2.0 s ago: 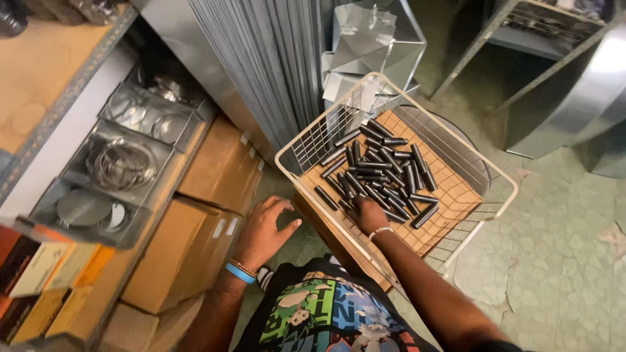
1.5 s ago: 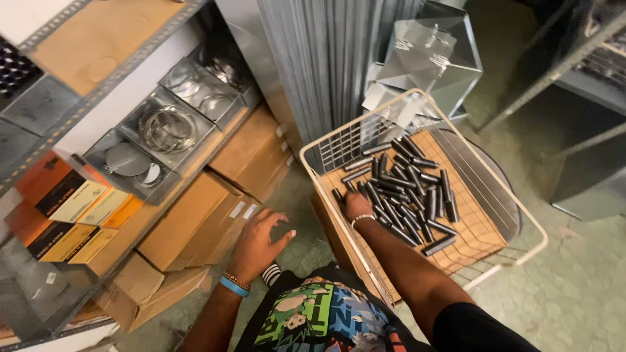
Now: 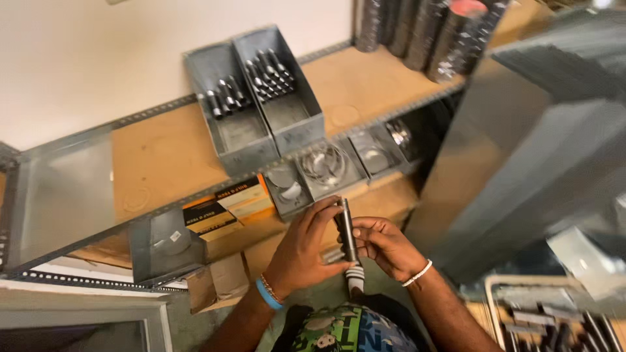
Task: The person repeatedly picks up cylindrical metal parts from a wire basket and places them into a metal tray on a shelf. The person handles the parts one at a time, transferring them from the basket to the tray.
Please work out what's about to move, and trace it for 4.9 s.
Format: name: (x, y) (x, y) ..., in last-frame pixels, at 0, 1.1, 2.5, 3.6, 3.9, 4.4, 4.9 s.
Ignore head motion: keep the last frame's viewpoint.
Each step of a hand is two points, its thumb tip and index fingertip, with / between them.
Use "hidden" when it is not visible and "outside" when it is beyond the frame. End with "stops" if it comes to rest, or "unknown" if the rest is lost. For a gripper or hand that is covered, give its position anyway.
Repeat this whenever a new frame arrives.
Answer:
dark metal cylinder: hidden hidden hidden hidden (487, 317) (506, 300) (367, 264)
left hand: (352, 266)/(344, 209) (261, 93)/(248, 57) (366, 224)/(356, 204) (489, 343)/(473, 313) (465, 332)/(449, 303) outside/(476, 300) (368, 301)/(369, 240)
right hand: (354, 232)/(342, 227) (353, 107)/(342, 110) (480, 274)/(480, 268) (485, 325)/(498, 317) (482, 326)/(491, 320) (520, 297)/(526, 289) (369, 251)/(360, 242)

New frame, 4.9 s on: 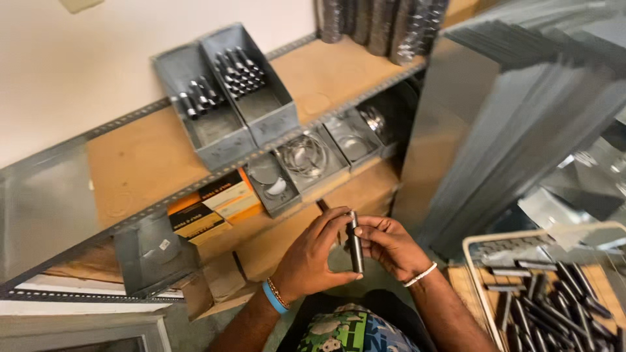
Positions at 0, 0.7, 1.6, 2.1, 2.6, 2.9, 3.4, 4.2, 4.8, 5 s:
dark metal cylinder: (355, 242) (245, 59) hidden hidden hidden hidden hidden hidden hidden hidden
dark metal cylinder: hidden hidden hidden hidden hidden hidden hidden (417, 255) (323, 193) (276, 122)
left hand: (359, 276)/(353, 219) (258, 76)/(240, 45) (272, 57)/(263, 40) (349, 174)/(343, 156) (429, 257)/(428, 234) (473, 289)/(466, 267) (469, 304)/(458, 283) (416, 306)/(422, 231) (337, 224)/(318, 173) (294, 149)/(269, 105)
right hand: (356, 231)/(347, 225) (337, 133)/(330, 133) (355, 100)/(340, 111) (428, 185)/(408, 190) (576, 305)/(570, 303) (520, 316)/(532, 316) (479, 293)/(495, 284) (422, 258)/(417, 242) (341, 198)/(331, 191) (337, 161)/(330, 161)

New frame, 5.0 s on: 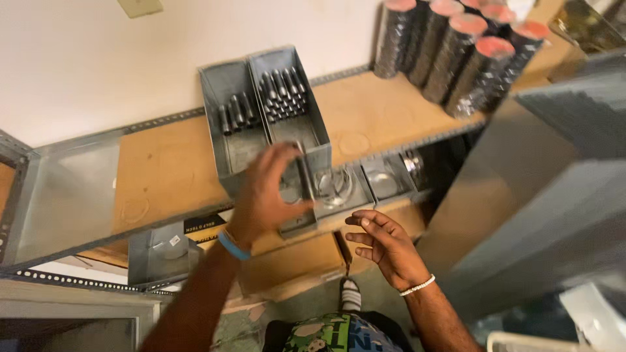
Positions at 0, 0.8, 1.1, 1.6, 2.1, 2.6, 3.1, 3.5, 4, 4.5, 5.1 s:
dark metal cylinder: hidden hidden hidden hidden hidden hidden outside (426, 344) (333, 272) (292, 94) (298, 73)
left hand: (319, 204)/(302, 154) (264, 105)/(259, 94) (311, 113)/(302, 90) (379, 250)/(382, 228) outside outside outside outside/(431, 331) (340, 312)/(337, 241) (304, 120)/(289, 72) (307, 87)/(304, 63)
right hand: (363, 222)/(355, 218) (375, 149)/(369, 153) (396, 140)/(371, 151) (479, 269)/(471, 265) outside outside outside (434, 329)/(428, 320) (360, 266)/(353, 261) (376, 182)/(375, 186) (392, 148)/(391, 151)

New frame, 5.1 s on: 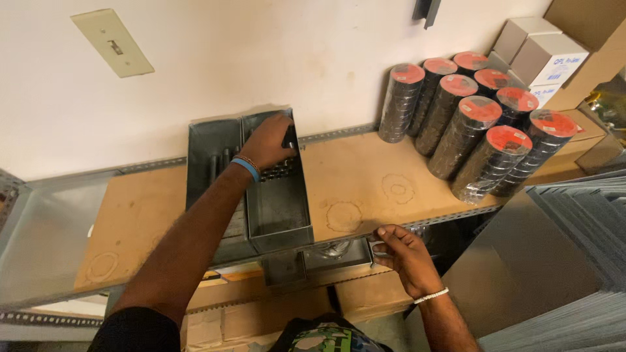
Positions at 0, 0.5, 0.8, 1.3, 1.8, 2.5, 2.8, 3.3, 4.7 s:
left hand: (299, 151)/(298, 125) (309, 224)/(310, 192) (332, 324)/(339, 299) outside outside outside outside outside (230, 179)/(227, 156)
right hand: (382, 232)/(380, 234) (402, 259)/(386, 264) outside outside outside outside outside outside (341, 220)/(335, 214)

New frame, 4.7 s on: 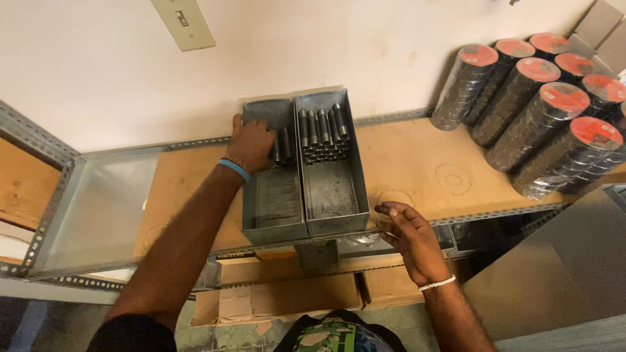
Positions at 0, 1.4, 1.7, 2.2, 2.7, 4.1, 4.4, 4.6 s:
left hand: (272, 165)/(270, 141) outside outside outside outside (270, 160)/(264, 120) (276, 164)/(270, 125) (302, 187)/(297, 154)
right hand: (391, 212)/(383, 205) outside outside outside outside (390, 218)/(381, 213) (413, 212)/(389, 214) (432, 235)/(396, 234)

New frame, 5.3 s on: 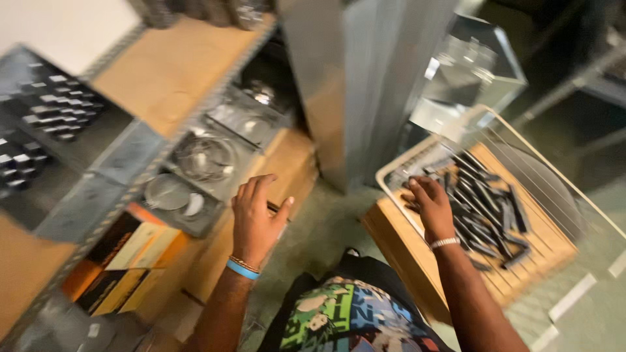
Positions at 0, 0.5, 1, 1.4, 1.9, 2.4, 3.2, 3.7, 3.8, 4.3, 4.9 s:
dark metal cylinder: hidden hidden (434, 226) (392, 204) (284, 233) (204, 162) hidden hidden hidden hidden hidden
left hand: (290, 203)/(276, 178) (350, 220)/(339, 200) (372, 219)/(360, 198) (393, 252)/(370, 201) (303, 263)/(274, 216) (232, 182)/(183, 141) (64, 109)/(29, 90) (210, 163)/(185, 130) (236, 178)/(216, 146) (310, 215)/(300, 193) (377, 240)/(366, 220)
right hand: (411, 182)/(413, 179) (434, 233)/(437, 227) (433, 226)/(439, 224) (393, 193)/(391, 188) (281, 218)/(276, 221) (214, 155)/(210, 151) (191, 109)/(198, 111) (277, 163)/(280, 155) (309, 175)/(314, 166) (439, 216)/(443, 213) (427, 246)/(432, 239)

